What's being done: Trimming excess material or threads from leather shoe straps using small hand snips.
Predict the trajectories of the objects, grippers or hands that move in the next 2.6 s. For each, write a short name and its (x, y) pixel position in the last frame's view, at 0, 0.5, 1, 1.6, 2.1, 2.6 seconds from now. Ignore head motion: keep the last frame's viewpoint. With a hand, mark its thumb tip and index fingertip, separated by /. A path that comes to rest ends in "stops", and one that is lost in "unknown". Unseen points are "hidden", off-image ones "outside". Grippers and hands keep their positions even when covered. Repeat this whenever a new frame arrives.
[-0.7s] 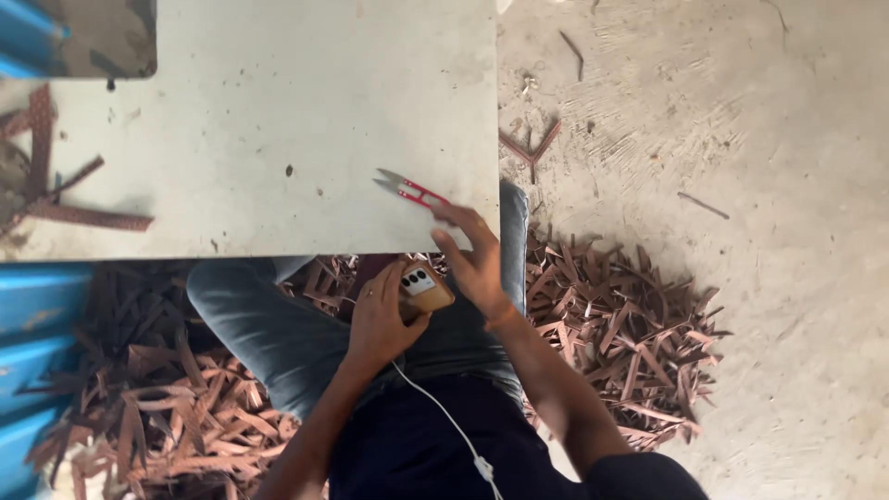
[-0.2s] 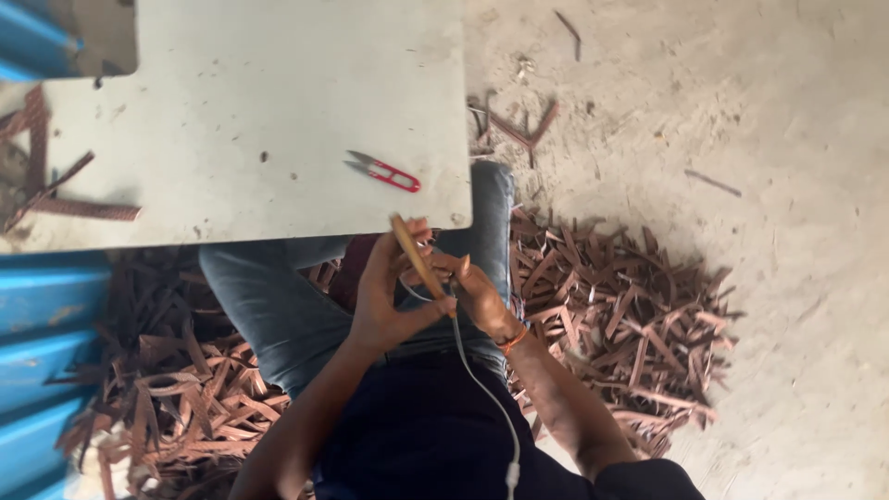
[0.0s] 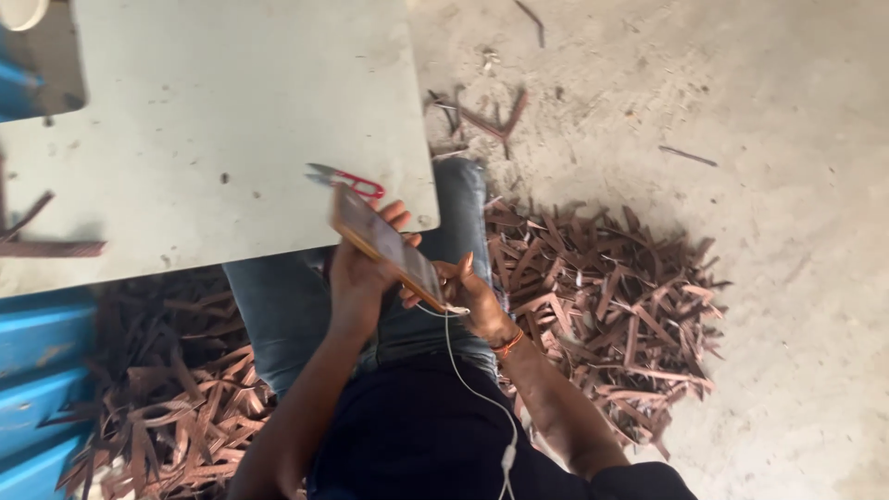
smartphone in orange case: (388, 247) (433, 223) (492, 233) (421, 268) (332, 206) (311, 158)
left hand: (401, 269)/(378, 209) (414, 211)/(444, 198) (499, 270)/(496, 200) (419, 302)/(446, 244) (333, 247)/(309, 171) (301, 197)/(304, 126)
right hand: (475, 260)/(408, 278) (503, 248)/(459, 259) (541, 328)/(533, 327) (495, 462)/(507, 456) (506, 428)/(518, 414) (464, 470)/(462, 465)

